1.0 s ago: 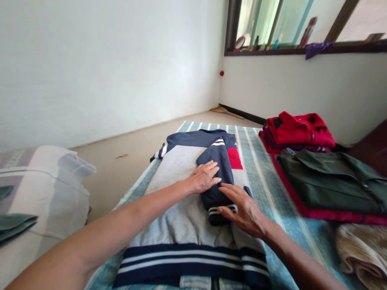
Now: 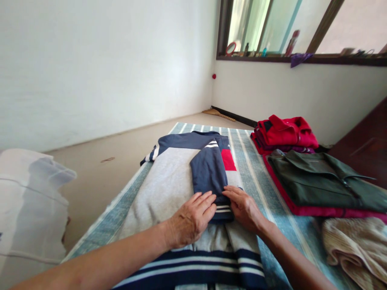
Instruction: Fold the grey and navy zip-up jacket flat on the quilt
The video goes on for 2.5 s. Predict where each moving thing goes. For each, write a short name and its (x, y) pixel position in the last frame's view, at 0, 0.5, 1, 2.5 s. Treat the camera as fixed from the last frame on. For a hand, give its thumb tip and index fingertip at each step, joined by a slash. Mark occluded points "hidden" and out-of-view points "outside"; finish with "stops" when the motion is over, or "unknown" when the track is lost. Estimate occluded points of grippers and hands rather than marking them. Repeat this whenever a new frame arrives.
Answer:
left hand: (207, 219)/(217, 210) (203, 220)/(215, 212) (201, 225)/(214, 214) (211, 232)/(214, 215)
right hand: (234, 201)/(220, 194) (232, 199)/(219, 193) (219, 196)/(214, 190) (219, 196)/(215, 191)

